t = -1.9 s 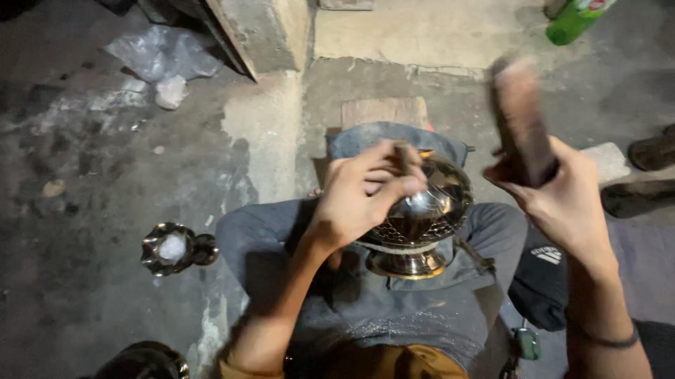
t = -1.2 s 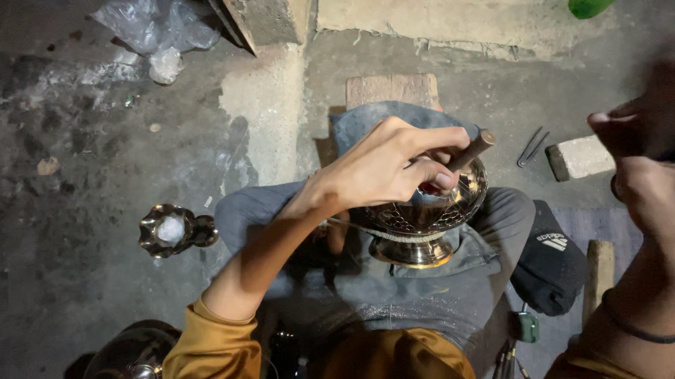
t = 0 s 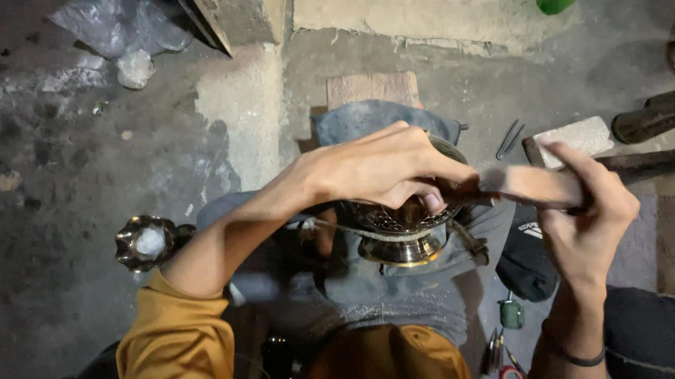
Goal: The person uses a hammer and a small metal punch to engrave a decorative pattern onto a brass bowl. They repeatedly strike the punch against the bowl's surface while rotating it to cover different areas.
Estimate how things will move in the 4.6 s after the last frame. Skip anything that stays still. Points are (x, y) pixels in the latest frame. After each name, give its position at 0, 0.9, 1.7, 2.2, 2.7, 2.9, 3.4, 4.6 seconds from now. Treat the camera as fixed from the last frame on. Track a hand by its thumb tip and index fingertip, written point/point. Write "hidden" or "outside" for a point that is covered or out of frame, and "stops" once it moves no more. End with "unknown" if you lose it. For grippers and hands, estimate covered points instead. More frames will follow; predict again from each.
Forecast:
wooden striking stick: (538, 186) (619, 191) (481, 99) (388, 106) (351, 118) (337, 123) (365, 119) (608, 134)
small metal engraving punch: (469, 197) (470, 189) (429, 152) (385, 156) (367, 160) (370, 160) (387, 156) (456, 162)
left hand: (428, 193)/(467, 191) (444, 196)/(484, 187) (416, 165)/(409, 164) (385, 162)/(389, 168) (385, 165)/(382, 168) (388, 167)/(384, 171) (390, 163)/(390, 165) (427, 174)/(451, 163)
right hand: (543, 192)/(549, 161) (565, 177)/(589, 169) (552, 124)/(519, 83) (442, 78)/(399, 36) unknown

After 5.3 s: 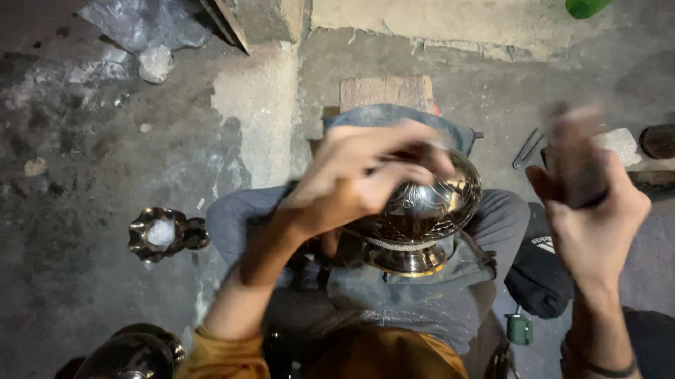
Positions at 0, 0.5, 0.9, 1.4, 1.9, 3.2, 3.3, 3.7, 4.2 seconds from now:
wooden striking stick: (576, 156) (498, 95) (427, 28) (387, 121) (609, 135) (620, 155) (537, 159) (619, 186) (630, 201)
small metal engraving punch: (435, 161) (390, 162) (387, 164) (388, 170) (459, 159) (480, 183) (477, 184) (473, 193) (471, 198)
left hand: (411, 159)/(445, 155) (393, 173)/(396, 174) (394, 173)/(393, 175) (390, 175)/(390, 173) (435, 168)/(459, 155) (451, 194)/(473, 180) (449, 195)/(475, 180) (442, 203)/(477, 185) (421, 188)/(477, 181)
right hand: (543, 174)/(567, 148) (491, 116)/(511, 81) (479, 84)/(469, 22) (469, 97)/(419, 68) (534, 158)/(548, 160) (557, 182)/(561, 137) (572, 197)/(564, 151) (546, 192)/(555, 158) (547, 187)/(562, 158)

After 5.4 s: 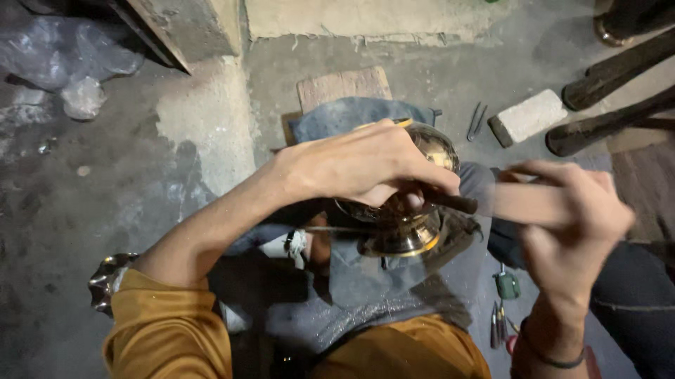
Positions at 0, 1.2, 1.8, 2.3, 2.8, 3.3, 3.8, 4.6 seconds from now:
wooden striking stick: (527, 203) (557, 195) (601, 199) (524, 163) (501, 132) (570, 123) (499, 181) (509, 68)
small metal engraving punch: (448, 200) (473, 201) (466, 209) (443, 177) (430, 176) (428, 173) (426, 181) (376, 151)
left hand: (409, 188)/(455, 195) (439, 205)/(483, 195) (432, 201)/(474, 207) (423, 181)/(456, 175) (398, 176)/(421, 171) (388, 174)/(432, 161) (380, 175)/(422, 174) (384, 160)/(383, 162)
right hand: (516, 199)/(542, 178) (508, 194)/(519, 187) (541, 175)/(572, 169) (535, 154)/(547, 124) (498, 143)/(487, 102) (515, 155)/(510, 115) (498, 179)/(506, 156) (503, 106)/(516, 84)

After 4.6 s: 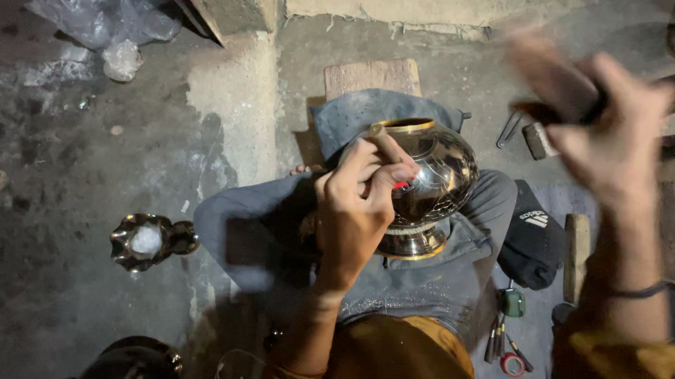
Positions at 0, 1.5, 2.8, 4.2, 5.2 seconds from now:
wooden striking stick: (554, 76) (380, 108) (566, 39) (567, 217) (539, 113)
small metal engraving punch: (393, 151) (379, 156) (427, 150) (499, 196) (464, 150)
round footed brass bowl: (412, 179) (408, 178) (413, 183) (403, 191) (411, 182)
left hand: (400, 160)/(399, 162) (391, 165)/(389, 170) (423, 161)/(423, 162) (469, 202)/(520, 200) (434, 164)/(454, 156)
right hand: (540, 117)/(560, 94) (459, 80)/(410, 47) (525, 112)/(494, 69) (528, 214)/(557, 194) (557, 147)/(577, 90)

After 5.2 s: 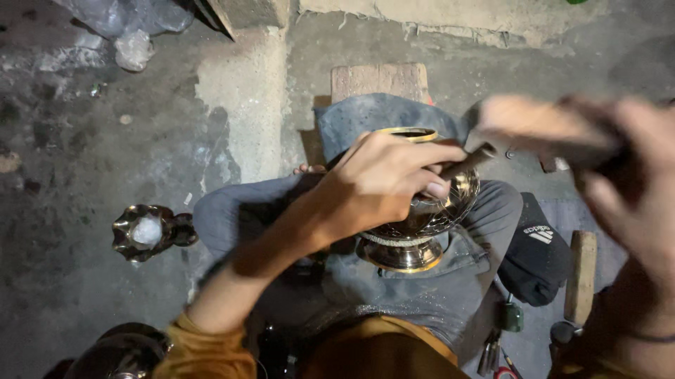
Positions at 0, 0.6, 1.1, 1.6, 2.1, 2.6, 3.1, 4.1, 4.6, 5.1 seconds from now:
wooden striking stick: (548, 128) (455, 121) (590, 157) (591, 62) (392, 106) (323, 85) (347, 165) (328, 219) (321, 242) (349, 269)
small metal engraving punch: (466, 163) (434, 166) (350, 168) (392, 151) (388, 161) (387, 156) (387, 177) hidden hidden hidden
round footed brass bowl: (410, 193) (413, 193) (412, 190) (412, 187) (410, 188) (410, 185) (414, 185) (408, 194) (403, 190) (389, 172)
left hand: (434, 175)/(455, 168) (418, 169)/(425, 159) (377, 173)/(366, 168) (402, 165)/(398, 169) (399, 166)/(396, 175) (396, 165)/(394, 168) (399, 174)/(395, 169) (386, 185)/(375, 176) (371, 188)/(355, 183) (373, 188)/(352, 182)
right hand: (565, 164)/(590, 107) (537, 112)/(518, 46) (531, 168)/(555, 159) (531, 110)/(575, 120) (482, 61)/(431, 37) (463, 64)/(407, 41) (482, 108)/(385, 88) (461, 130)/(348, 142) (400, 154)/(330, 176) (423, 166)/(333, 187)

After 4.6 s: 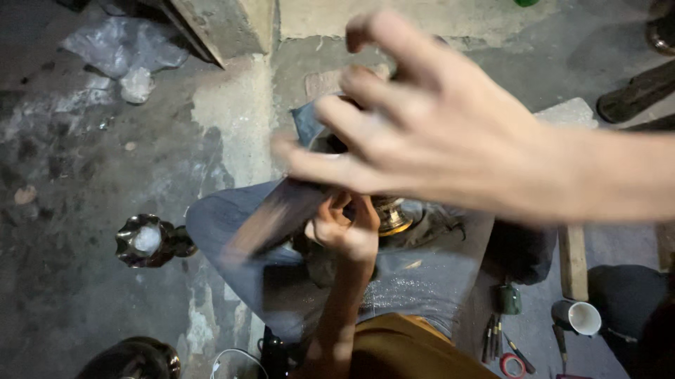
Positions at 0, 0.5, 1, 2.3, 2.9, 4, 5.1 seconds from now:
wooden striking stick: (290, 205) (314, 223) (324, 213) (297, 157) (297, 158) (394, 167) (569, 99)
small metal engraving punch: hidden hidden hidden (351, 173) (351, 170) hidden (423, 130)
round footed brass bowl: (382, 179) (368, 164) (369, 164) (384, 171) (383, 168) (368, 166) (380, 170)
left hand: (352, 180)/(337, 177) (354, 180)/(334, 176) (356, 180)/(330, 174) (359, 172)/(356, 181) (364, 169)/(362, 170) (370, 195)/(357, 181) (406, 141)/(418, 135)
right hand: (355, 125)/(290, 141) (371, 128)/(291, 148) (392, 157)/(327, 140) (407, 87)/(334, 79) (438, 83)/(344, 81) (469, 119)/(388, 107) (511, 117)/(521, 76)

